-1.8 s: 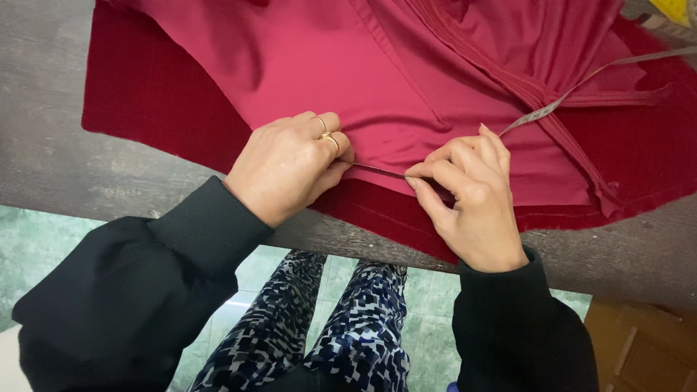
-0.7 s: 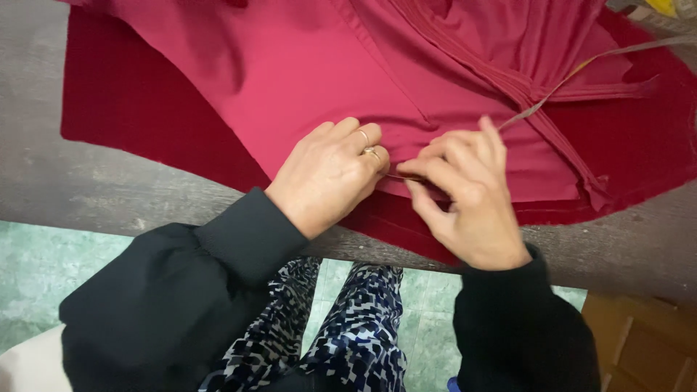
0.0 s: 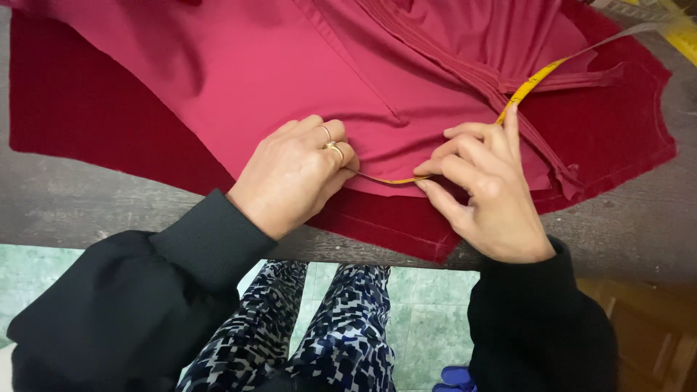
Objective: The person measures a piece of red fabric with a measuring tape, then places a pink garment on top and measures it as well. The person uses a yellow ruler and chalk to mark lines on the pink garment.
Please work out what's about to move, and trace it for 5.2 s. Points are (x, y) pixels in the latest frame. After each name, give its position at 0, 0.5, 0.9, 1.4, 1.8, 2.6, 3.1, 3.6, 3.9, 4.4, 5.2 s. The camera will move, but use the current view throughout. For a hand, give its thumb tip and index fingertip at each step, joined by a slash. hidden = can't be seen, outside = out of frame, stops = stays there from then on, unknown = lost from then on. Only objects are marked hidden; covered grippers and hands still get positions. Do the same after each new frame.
yellow and white measuring tape: (544, 73) (547, 78) (544, 79) (541, 80) (539, 82) (537, 84) (552, 78) (553, 84) stops
left hand: (359, 165)/(340, 168) (357, 166)/(339, 171) (359, 165)/(340, 170) (358, 165)/(340, 170) (356, 166)/(341, 170) (387, 169)/(374, 178) (393, 167)/(375, 177) (393, 174)/(378, 178) (392, 171)/(377, 176) (391, 172)/(376, 177) (390, 178)/(380, 177)
right hand: (415, 181)/(421, 177) (416, 181)/(420, 179) (407, 185)/(411, 177) (406, 185)/(410, 180) (405, 185)/(410, 180) (408, 183)/(409, 179) (460, 172)/(462, 166) (462, 183)/(467, 179) stops

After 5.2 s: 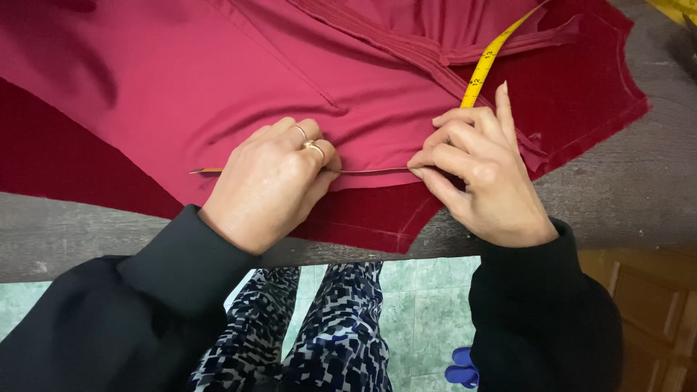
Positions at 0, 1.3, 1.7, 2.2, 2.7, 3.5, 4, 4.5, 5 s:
yellow and white measuring tape: (490, 52) (550, 47) (547, 53) (548, 58) (554, 52) (583, 33) (591, 40) (602, 57) (600, 61)
left hand: (337, 172)/(326, 171) (393, 164)/(377, 171) (391, 166)/(380, 171) (389, 170)/(377, 172) (397, 170)/(389, 163) (441, 152)/(427, 164) (442, 160)/(429, 165) stops
right hand: (411, 171)/(415, 166) (474, 161)/(480, 154) (475, 164)/(477, 157) (473, 164)/(475, 157) (471, 162)/(471, 156) (508, 157)/(509, 142) (512, 150)/(512, 144) (514, 152)/(526, 147) (514, 151)/(524, 147)

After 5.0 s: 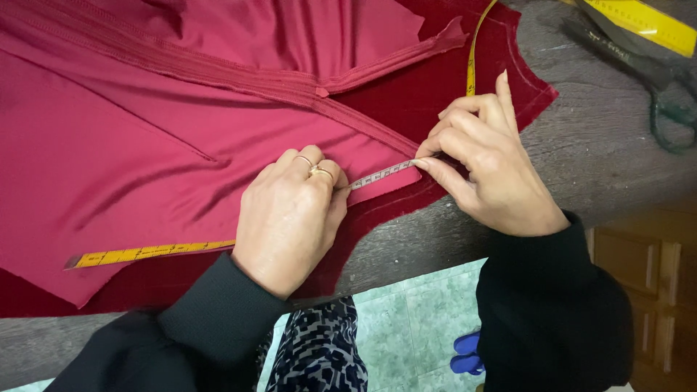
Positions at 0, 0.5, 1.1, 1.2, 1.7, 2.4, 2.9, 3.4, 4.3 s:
yellow and white measuring tape: (472, 63) (471, 51) outside outside outside outside outside outside outside
small white tailor's chalk: outside outside outside outside outside outside outside (585, 19) (509, 109)
left hand: (344, 186)/(331, 193) (344, 181)/(332, 188) (339, 194)/(329, 188) (339, 192)/(329, 186) (342, 193)/(330, 185) (446, 185)/(436, 172) (314, 233)/(303, 226) (265, 248)/(260, 244) (224, 262)/(216, 255)
right hand: (415, 165)/(424, 159) (415, 162)/(423, 153) (419, 158)/(425, 153) (420, 157)/(427, 151) (424, 154)/(430, 154) (520, 157)/(510, 150) outside outside (544, 89)/(532, 96)

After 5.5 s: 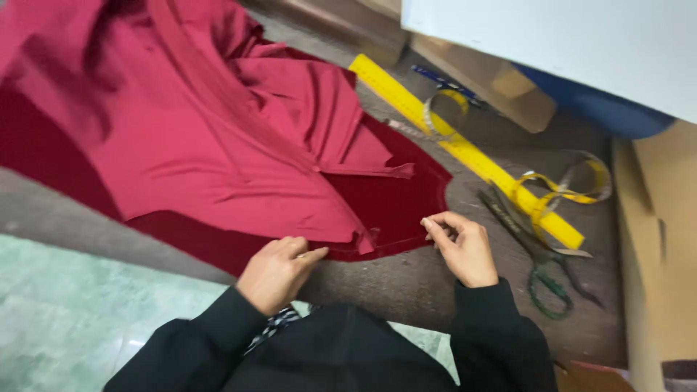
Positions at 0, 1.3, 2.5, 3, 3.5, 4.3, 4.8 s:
yellow and white measuring tape: (561, 191) (561, 191) (561, 191) (619, 204) (454, 280) (542, 167) (533, 148)
long yellow ruler: (466, 152) (466, 152) (479, 152) (430, 104) (452, 176) outside (437, 254)
small white tailor's chalk: (425, 222) (538, 173) (605, 244) (635, 260) hidden hidden hidden
left hand: (315, 264)/(324, 254) (368, 225)/(371, 216) (478, 168)/(483, 158) (485, 184)/(470, 138) (342, 110)/(349, 107) (296, 261)/(286, 260) (422, 309)/(401, 293)
right hand: (429, 222)/(424, 224) (544, 177)/(554, 176) (624, 247)/(628, 245) (656, 262)/(662, 265) unknown

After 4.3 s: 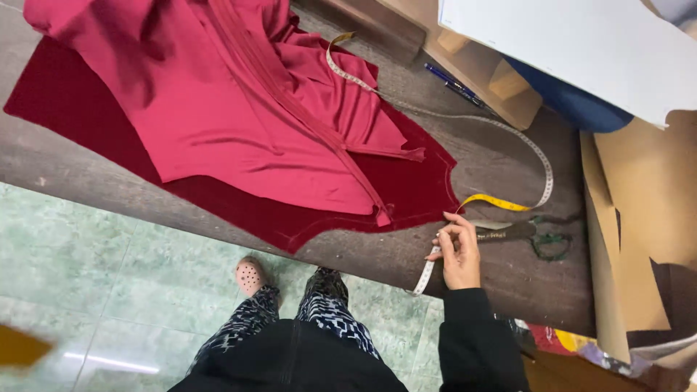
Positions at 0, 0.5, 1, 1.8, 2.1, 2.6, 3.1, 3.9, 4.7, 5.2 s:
yellow and white measuring tape: (534, 147) (520, 134) (509, 128) (512, 130) (319, 82) stops
long yellow ruler: (20, 348) (449, 217) (482, 230) (235, 242) (253, 288) (201, 263) (126, 232) (136, 228) (167, 219) (167, 220)
small white tailor's chalk: hidden hidden hidden hidden (380, 195) (227, 217) (203, 134) (195, 130) (183, 131) (181, 144)
left hand: (339, 210)/(328, 211) (430, 272)/(412, 258) (441, 274)/(435, 255) (239, 268)/(258, 280) (253, 307)/(278, 320) (224, 276)/(228, 276) (160, 244)/(136, 227) (171, 242)/(145, 224) (194, 236)/(169, 218) (196, 237)/(170, 219)
right hand: (445, 233)/(442, 234) (451, 223)/(443, 223) (463, 222)/(457, 225) (560, 216)/(563, 171) (376, 202)/(371, 196) (224, 221)/(218, 224) (206, 135)/(195, 125) (197, 137)/(190, 127) (184, 134)/(179, 130) (182, 146)/(178, 143)

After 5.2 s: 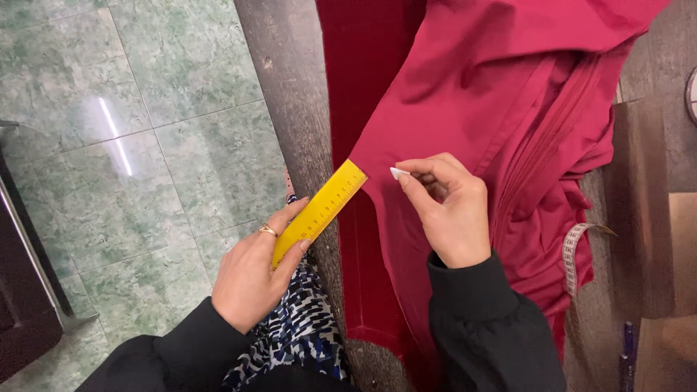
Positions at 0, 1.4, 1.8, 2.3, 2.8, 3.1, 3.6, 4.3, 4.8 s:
small white tailor's chalk: (397, 173) (398, 180) (392, 183) (384, 185) (381, 186) (380, 187) (396, 196) (387, 197) (385, 198)
right hand: (396, 175)/(396, 169) (400, 182)/(400, 179) (394, 184)/(393, 181) (389, 188)/(384, 184) (388, 189)/(381, 184) (391, 196)/(384, 189) (401, 200)/(396, 195) (394, 200)/(389, 196) (394, 207)/(388, 199)

